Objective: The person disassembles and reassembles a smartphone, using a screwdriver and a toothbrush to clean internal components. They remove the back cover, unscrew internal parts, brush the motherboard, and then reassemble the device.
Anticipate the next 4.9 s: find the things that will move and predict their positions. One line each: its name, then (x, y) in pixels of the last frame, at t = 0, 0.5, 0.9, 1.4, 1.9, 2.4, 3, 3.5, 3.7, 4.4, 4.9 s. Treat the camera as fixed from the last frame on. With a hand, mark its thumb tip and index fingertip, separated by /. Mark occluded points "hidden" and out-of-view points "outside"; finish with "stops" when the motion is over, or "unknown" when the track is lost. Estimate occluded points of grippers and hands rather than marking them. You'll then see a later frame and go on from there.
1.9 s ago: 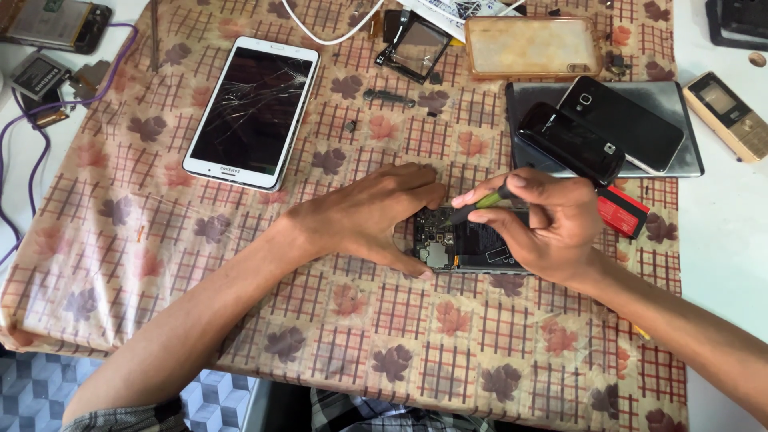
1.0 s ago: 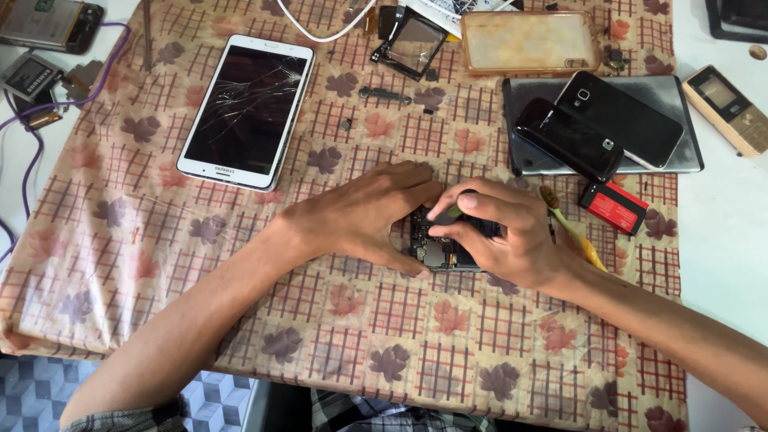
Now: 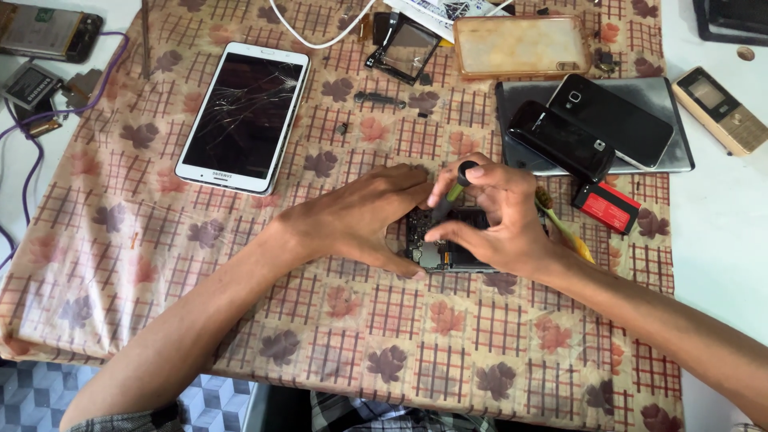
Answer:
green and black screwdriver: (450, 197) (449, 207) (458, 198) (459, 199) (469, 194) (427, 235) (418, 247) (420, 244) (426, 243) (460, 182) (461, 190)
right hand: (438, 234)/(477, 178) (436, 226)/(457, 189) (448, 219)/(482, 170) (444, 219)/(482, 179) (453, 212)/(489, 167) (449, 230)/(435, 222) (456, 236)/(434, 222) (450, 230)/(434, 219) (448, 227)/(428, 221) (453, 198)/(479, 128) (455, 204)/(480, 159)

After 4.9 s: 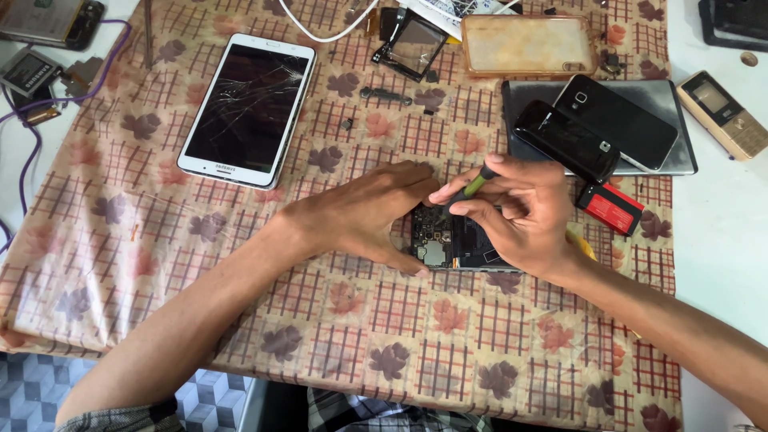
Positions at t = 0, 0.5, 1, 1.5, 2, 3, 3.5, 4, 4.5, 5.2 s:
green and black screwdriver: (469, 190) (449, 207) (452, 220) (452, 208) (451, 213) (454, 213) (454, 206) (452, 208) (463, 203) (461, 205)
right hand: (462, 203)/(491, 158) (447, 227)/(458, 186) (425, 244)/(454, 209) (438, 236)/(464, 195) (440, 233)/(460, 197) (432, 241)/(463, 204) (441, 227)/(465, 186) (441, 243)/(468, 195) (450, 221)/(483, 183) (449, 232)/(479, 184)

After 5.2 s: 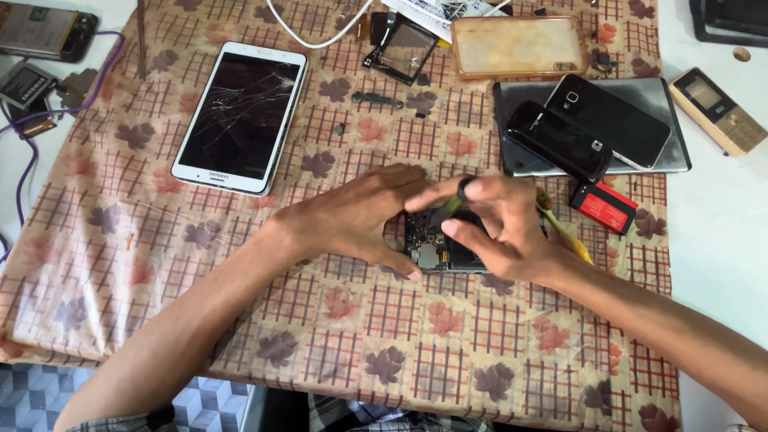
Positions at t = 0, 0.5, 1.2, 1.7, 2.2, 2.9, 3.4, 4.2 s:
right hand: (441, 233)/(467, 184) (435, 230)/(469, 177) (440, 215)/(473, 167) (442, 232)/(473, 182) (433, 229)/(471, 179) (451, 217)/(480, 177) (450, 222)/(483, 186) (449, 216)/(482, 175)

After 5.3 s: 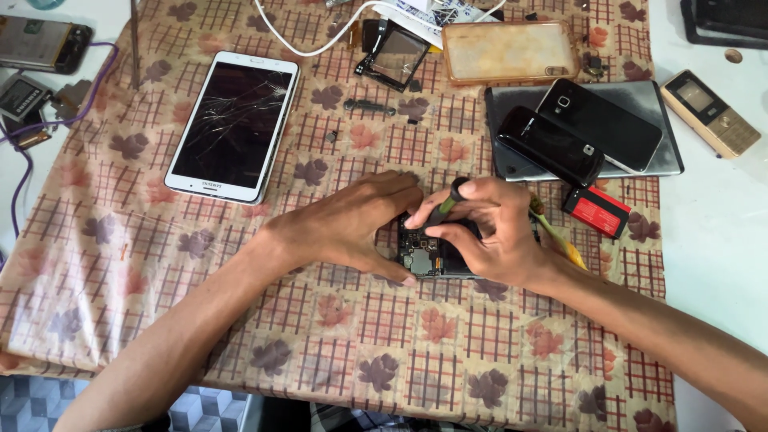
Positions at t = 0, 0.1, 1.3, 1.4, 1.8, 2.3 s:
right hand: (430, 231)/(461, 191) (431, 229)/(463, 188) (427, 232)/(465, 180) (430, 224)/(460, 175) (433, 224)/(464, 178) (431, 225)/(464, 181)

